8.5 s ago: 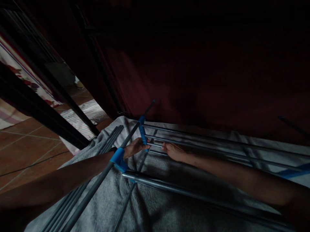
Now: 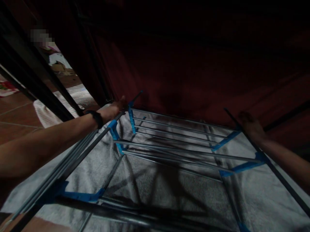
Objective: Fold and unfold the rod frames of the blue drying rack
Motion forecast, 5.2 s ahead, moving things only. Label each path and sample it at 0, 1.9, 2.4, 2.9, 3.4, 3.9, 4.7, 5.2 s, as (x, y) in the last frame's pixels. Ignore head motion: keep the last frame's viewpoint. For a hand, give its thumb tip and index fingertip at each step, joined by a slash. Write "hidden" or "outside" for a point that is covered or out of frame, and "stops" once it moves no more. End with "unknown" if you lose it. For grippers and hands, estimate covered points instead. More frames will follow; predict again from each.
metal rod rack with blue connectors: (172, 164) (174, 167) (174, 168) (174, 169) (175, 170) (174, 170) (175, 169) (174, 175)
left hand: (126, 98)/(129, 105) (119, 136)/(123, 122) (123, 138)/(126, 128) (123, 134)/(123, 133) (126, 134)/(119, 139) (125, 135)/(121, 136) (124, 132)/(121, 134) unknown
right hand: (236, 118)/(234, 114) (119, 139)/(117, 139) (118, 136)/(119, 135) (118, 136)/(118, 136) (119, 137)/(119, 136) (120, 136)/(120, 136) (120, 136)/(121, 135) (125, 137)/(127, 131)

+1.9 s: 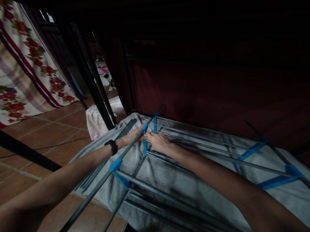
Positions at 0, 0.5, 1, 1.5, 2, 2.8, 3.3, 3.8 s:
left hand: (149, 136)/(150, 126) (153, 137)/(153, 130) (154, 134)/(151, 134) (154, 135)/(149, 138) (154, 135)/(150, 136) (153, 134)/(149, 135) unknown
right hand: (149, 138)/(147, 139) (149, 136)/(148, 136) (148, 136)/(147, 136) (149, 136)/(148, 137) (150, 136)/(149, 136) (150, 136)/(149, 136) (156, 136)/(156, 132) (298, 150)/(281, 154)

